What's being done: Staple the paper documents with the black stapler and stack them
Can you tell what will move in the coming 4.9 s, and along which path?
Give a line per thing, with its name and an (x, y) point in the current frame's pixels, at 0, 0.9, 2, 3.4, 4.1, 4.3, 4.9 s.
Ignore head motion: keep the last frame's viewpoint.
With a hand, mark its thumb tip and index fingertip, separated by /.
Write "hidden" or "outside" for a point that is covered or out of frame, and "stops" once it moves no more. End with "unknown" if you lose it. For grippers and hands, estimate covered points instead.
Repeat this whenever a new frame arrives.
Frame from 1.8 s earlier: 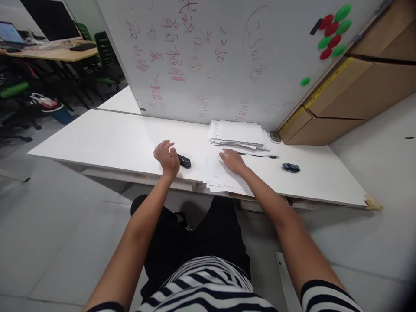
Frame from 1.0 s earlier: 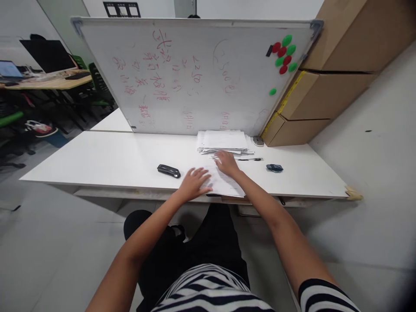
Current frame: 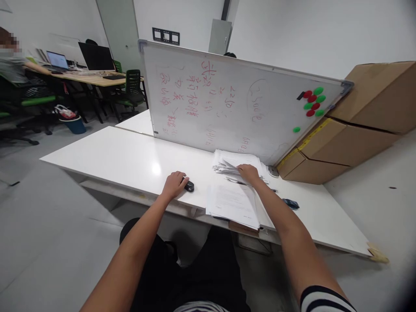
set of printed pages: (237, 168) (235, 169) (249, 157) (227, 220) (232, 220) (236, 221) (364, 290)
left hand: (188, 178)/(187, 177) (188, 178)/(186, 179) (189, 183)/(189, 179) (209, 221)/(211, 226) (217, 223)/(219, 218) (228, 228)/(232, 229) (277, 200)/(275, 202)
right hand: (239, 169)/(237, 169) (234, 169)/(235, 169) (256, 170)/(255, 173) (226, 241)/(218, 225) (218, 244)/(221, 223) (224, 248)/(230, 227) (369, 307)/(364, 296)

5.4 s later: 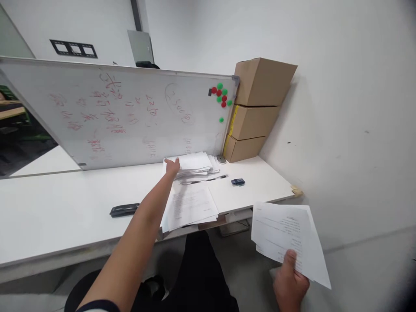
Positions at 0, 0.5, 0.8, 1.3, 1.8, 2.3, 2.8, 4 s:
black stapler: (125, 210) (125, 210) (125, 210) (125, 210) (125, 210) (125, 207) (119, 207) (134, 213)
set of printed pages: (288, 238) (201, 219) (164, 267) (196, 256) (201, 251) (181, 221) (162, 211) (157, 224)
set of plain white sheets: (206, 173) (188, 164) stops
right hand: (286, 250)/(285, 248) (198, 254)/(186, 239) (192, 272)/(198, 240) (208, 275)/(202, 255) (209, 253)/(210, 253) (191, 224)/(192, 218) (170, 209)/(171, 204) (161, 230)/(165, 220)

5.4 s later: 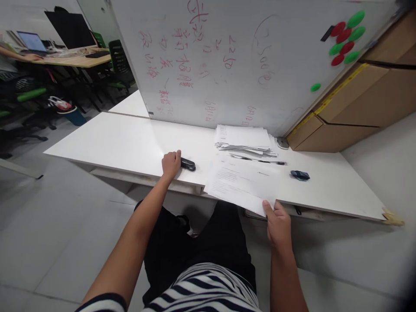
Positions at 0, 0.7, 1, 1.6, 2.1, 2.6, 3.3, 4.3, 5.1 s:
left hand: (179, 152)/(180, 160) (195, 168)/(191, 159) (194, 166)/(188, 161) stops
right hand: (266, 201)/(263, 197) (264, 185)/(266, 182) (259, 173)/(262, 161) (244, 147)/(241, 146) (240, 145)/(242, 144) (237, 144)/(239, 147) (240, 144)/(238, 145) (237, 143)/(237, 141) (236, 144)/(238, 144)

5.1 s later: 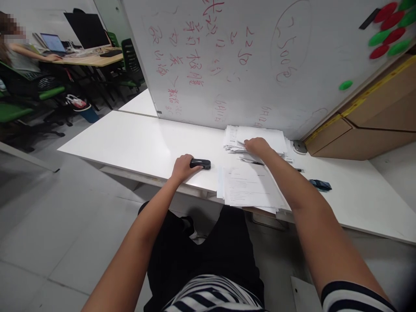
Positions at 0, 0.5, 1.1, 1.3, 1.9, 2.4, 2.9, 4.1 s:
set of plain white sheets: (259, 139) (260, 138) (261, 139) (262, 153) (206, 226) (220, 253) (244, 190) (255, 205)
left hand: (201, 166)/(194, 163) (201, 167)/(194, 163) (200, 164)/(193, 157) (207, 174)/(203, 161) (195, 231)/(198, 222) (204, 252)/(207, 245) (212, 205)/(211, 192) (200, 163)/(197, 157)
right hand: (246, 146)/(248, 146) (248, 145)/(247, 146) (252, 144)/(252, 144) (250, 158)/(247, 157) (212, 256)/(211, 235) (247, 246)/(242, 236) (265, 199)/(262, 195) (273, 221)/(268, 215)

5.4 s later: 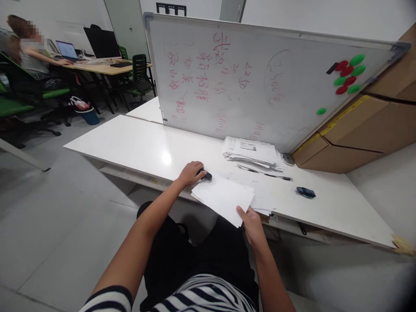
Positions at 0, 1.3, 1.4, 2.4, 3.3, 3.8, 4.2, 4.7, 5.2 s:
set of plain white sheets: (224, 198) (224, 201) (226, 200) (240, 203) (255, 189) (250, 191) stops
left hand: (205, 172)/(205, 170) (200, 158)/(199, 165) (197, 160)/(197, 168) (193, 159)/(192, 167) (193, 160)/(192, 166) stops
right hand: (238, 206)/(236, 202) (234, 215)/(230, 211) (238, 214)/(234, 210) (261, 216)/(257, 213) (274, 193)/(273, 196) (261, 189)/(264, 178) (250, 176)/(249, 173) (253, 177)/(253, 177) (252, 159)/(250, 154)

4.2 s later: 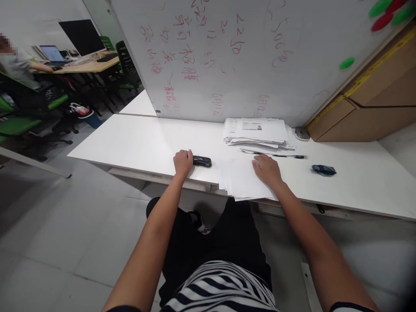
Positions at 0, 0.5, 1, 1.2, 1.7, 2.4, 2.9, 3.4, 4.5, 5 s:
set of printed pages with picture: (255, 130) (255, 130) (255, 130) (252, 129) (250, 130) (248, 134) (251, 135) (252, 134) (241, 207) (239, 209)
left hand: (189, 151)/(190, 158) (189, 151)/(190, 157) (189, 150)/(189, 156) (189, 150)/(190, 156) (189, 151)/(190, 157) (189, 151)/(190, 157) (189, 151)/(190, 157) (189, 151)/(190, 156) (208, 188)/(219, 186) (221, 191)/(208, 200)
right hand: (254, 161)/(252, 157) (258, 161)/(258, 161) (255, 140)/(252, 135) (258, 142)/(253, 139) (255, 133)/(257, 133) (254, 135)/(255, 138) (253, 134)/(257, 138) (254, 134)/(254, 140) (267, 198)/(266, 203) (260, 201)/(256, 193)

